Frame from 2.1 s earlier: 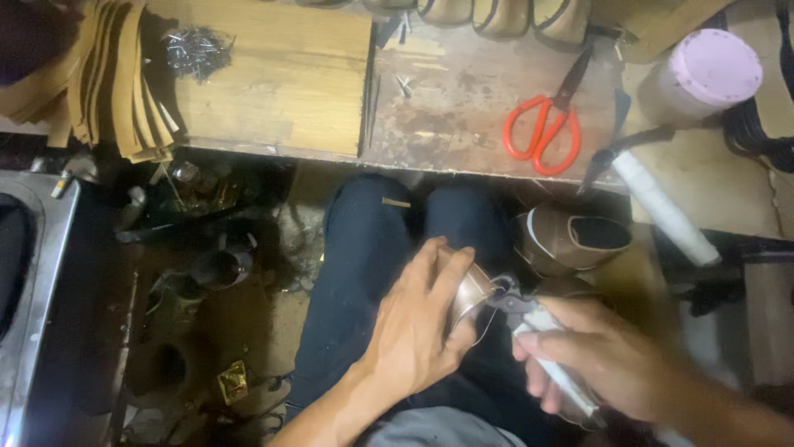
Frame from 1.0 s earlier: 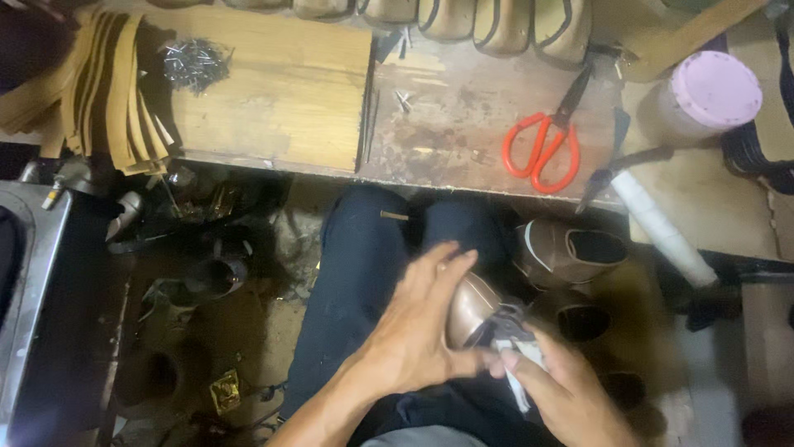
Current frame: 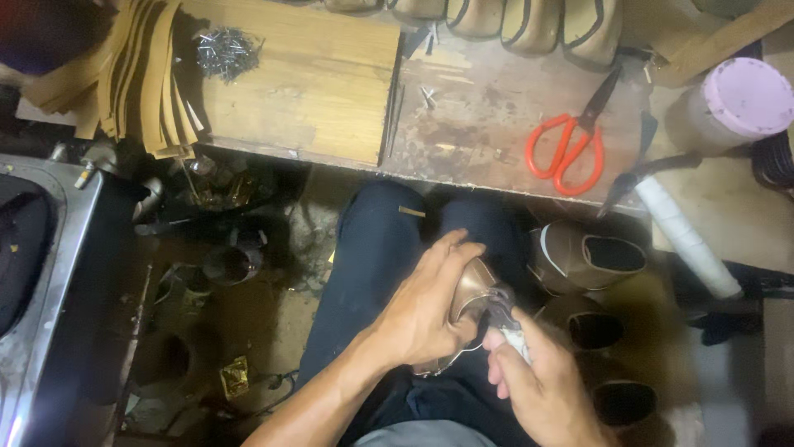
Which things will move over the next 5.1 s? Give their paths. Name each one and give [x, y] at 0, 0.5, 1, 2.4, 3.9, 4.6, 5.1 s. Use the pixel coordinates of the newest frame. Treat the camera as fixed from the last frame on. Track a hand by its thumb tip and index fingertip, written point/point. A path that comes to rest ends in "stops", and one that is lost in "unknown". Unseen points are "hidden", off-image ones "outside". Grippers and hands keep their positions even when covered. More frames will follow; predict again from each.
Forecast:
brown leather shoe on a last: [466, 304] [470, 331] [505, 278] outside [444, 248] [446, 247] [448, 254]
white-handled pincers: [511, 333] [541, 364] [584, 328] [506, 300] [466, 300] [466, 297] [531, 308]
left hand: [465, 321]/[478, 246] [468, 331]/[475, 290] [444, 356]/[450, 286] outside [425, 269]/[438, 236] [439, 273]/[455, 246] [438, 267]/[455, 222]
right hand: [486, 335]/[484, 320] [534, 365]/[524, 361] [578, 320]/[554, 312] [500, 305]/[491, 297] [467, 313]/[458, 293] [471, 316]/[472, 306] [497, 292]/[497, 280]

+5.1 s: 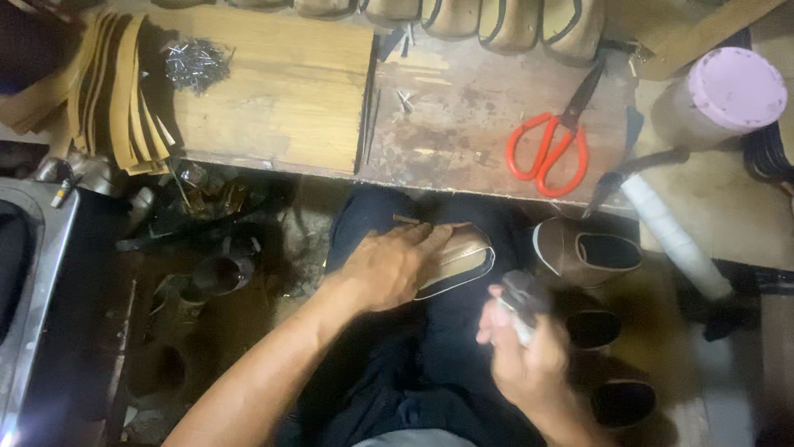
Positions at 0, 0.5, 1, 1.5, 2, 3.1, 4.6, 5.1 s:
brown leather shoe on a last: [437, 258] [426, 258] [427, 263] [431, 261] [429, 258] [421, 261] [482, 254] [420, 275]
white-handled pincers: [519, 313] [462, 300] [417, 336] [421, 318] [433, 308] [429, 310] [449, 358] [428, 337]
left hand: [427, 272]/[443, 226] [409, 267]/[414, 235] [385, 303]/[390, 264] [400, 284]/[409, 253] [411, 277]/[418, 245] [377, 297]/[401, 241] [482, 265]/[486, 200] [376, 306]/[384, 270]
right hand: [483, 297]/[484, 284] [458, 313]/[454, 305] [423, 353]/[410, 333] [428, 330]/[429, 318] [433, 324]/[437, 314] [428, 324]/[436, 320] [443, 368]/[429, 351] [433, 355]/[422, 328]

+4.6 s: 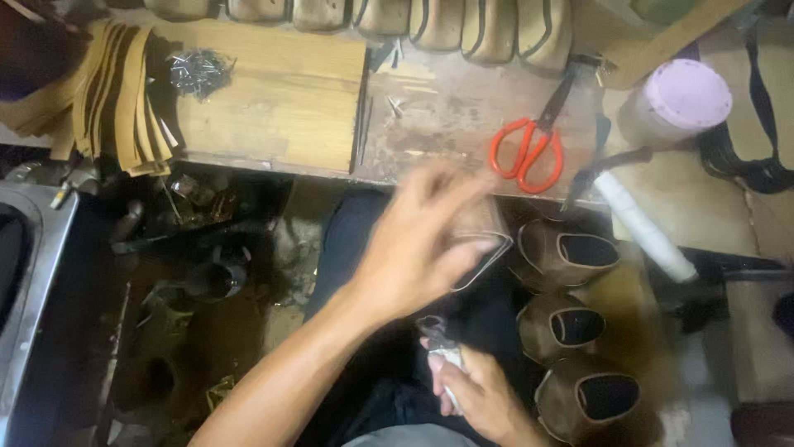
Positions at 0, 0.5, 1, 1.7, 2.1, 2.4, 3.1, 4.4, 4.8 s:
brown leather shoe on a last: [471, 242] [413, 271] [423, 264] [432, 259] [432, 250] [432, 251] [436, 252] [418, 252] [401, 265]
white-handled pincers: [442, 354] [421, 333] [433, 322] [429, 316] [437, 298] [442, 297] [497, 312] [412, 295] [462, 299]
left hand: [472, 253]/[473, 191] [371, 302]/[378, 267] [384, 307]/[397, 266] [397, 286]/[414, 243] [403, 269]/[411, 231] [407, 273]/[418, 229] [419, 267]/[429, 221] [353, 266]/[359, 242] [339, 263]/[351, 236]
right hand: [437, 363]/[423, 348] [427, 350]/[416, 325] [431, 335]/[432, 303] [441, 322]/[423, 306] [428, 304]/[426, 307] [435, 313]/[433, 319] [461, 287]/[458, 279] [416, 305]/[424, 308] [456, 309]/[453, 299]

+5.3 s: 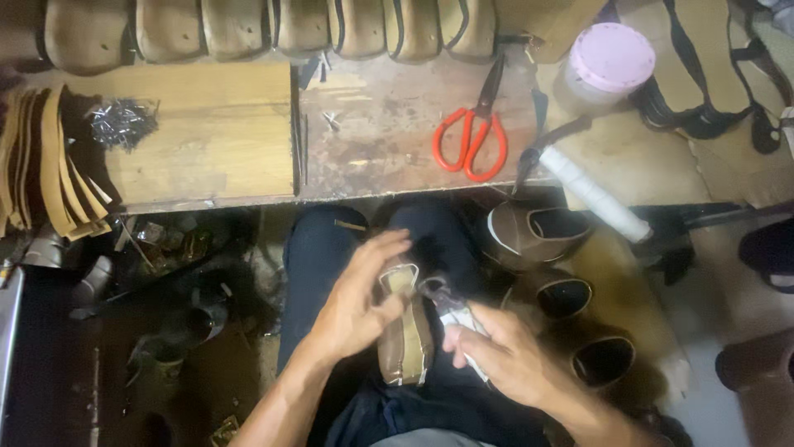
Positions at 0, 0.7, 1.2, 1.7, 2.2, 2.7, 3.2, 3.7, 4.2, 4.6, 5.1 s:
brown leather shoe on a last: [403, 325] [417, 344] [414, 346] [411, 345] [409, 338] [418, 332] [417, 337] [418, 340] [423, 343] [418, 343] [415, 345]
white-handled pincers: [457, 320] [454, 312] [447, 320] [429, 312] [572, 407] [452, 298] [443, 314] [450, 308] [454, 310] [442, 317] [437, 322]
left hand: [406, 292]/[407, 239] [428, 317]/[419, 256] [402, 256]/[420, 282] [400, 260]/[416, 283] [385, 251]/[408, 273] [428, 298]/[421, 234] [415, 281]/[422, 250] [418, 301]/[424, 246] [418, 297]/[422, 254] [413, 299]/[419, 260] [404, 295]/[417, 265]
right hand: [455, 333]/[446, 334] [451, 322]/[450, 326] [448, 335]/[455, 338] [436, 337]/[442, 321] [538, 402]/[505, 381] [462, 317]/[445, 276] [442, 325]/[442, 279] [463, 333]/[451, 276] [466, 337]/[453, 286] [447, 332]/[443, 284] [443, 341]/[443, 294]

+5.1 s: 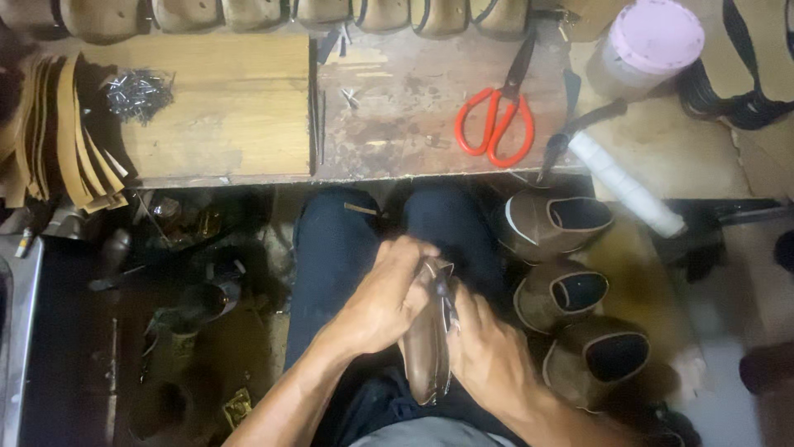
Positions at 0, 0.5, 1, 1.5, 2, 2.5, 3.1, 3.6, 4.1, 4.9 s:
brown leather shoe on a last: [426, 333] [429, 339] [419, 329] [399, 322] [363, 261] [370, 254] [372, 258] [359, 263] [403, 257] [409, 255]
white-handled pincers: [448, 310] [448, 311] [443, 305] [435, 320] [394, 300] [382, 306] [384, 316] [443, 378] [452, 365] [452, 365]
white-handled hammer: [613, 175] [613, 175] [613, 175] [613, 175] [613, 175] [613, 175] [613, 175] [613, 175] [613, 175] [611, 192]
left hand: [417, 282]/[431, 252] [420, 300]/[438, 264] [390, 243]/[413, 255] [353, 255]/[378, 249] [355, 288]/[345, 244] [350, 273]/[344, 240] [356, 282]/[354, 254] [304, 277]/[317, 252] [369, 294]/[350, 235] [376, 294]/[365, 247]
right hand: [453, 330]/[456, 282] [456, 325]/[463, 310] [446, 321]/[450, 314] [441, 337]/[445, 335] [421, 316]/[403, 273] [394, 316]/[384, 280] [396, 331]/[393, 290] [461, 388]/[437, 348] [480, 347]/[473, 310] [572, 226]/[592, 181]

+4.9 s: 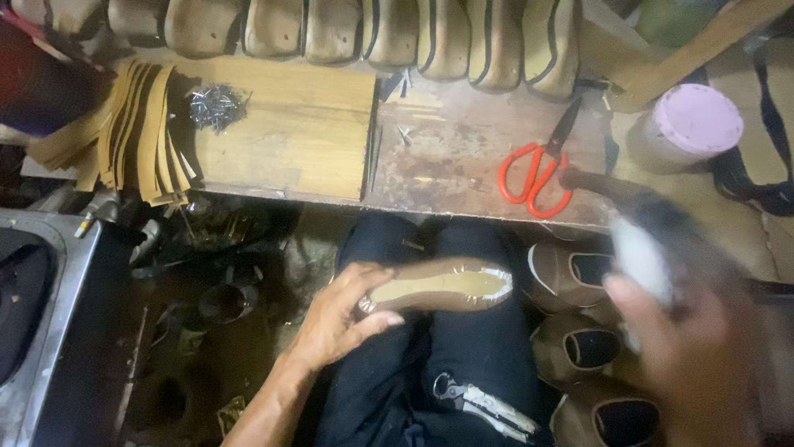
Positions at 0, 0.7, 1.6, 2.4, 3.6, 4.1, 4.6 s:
white-handled hammer: [643, 255] [461, 364] [435, 319] [504, 319] [539, 313] [579, 366] [531, 315]
left hand: [397, 320]/[392, 271] [397, 321]/[374, 265] [401, 318]/[378, 267] [397, 317]/[392, 254] [395, 287]/[407, 245] [409, 296]/[412, 243] [400, 290]/[413, 247]
right hand: [600, 282]/[622, 241] [424, 355]/[421, 323] [425, 353]/[427, 321] [495, 350]/[504, 331] [516, 339]/[521, 325] [549, 364]/[560, 336] [525, 329]/[537, 317]

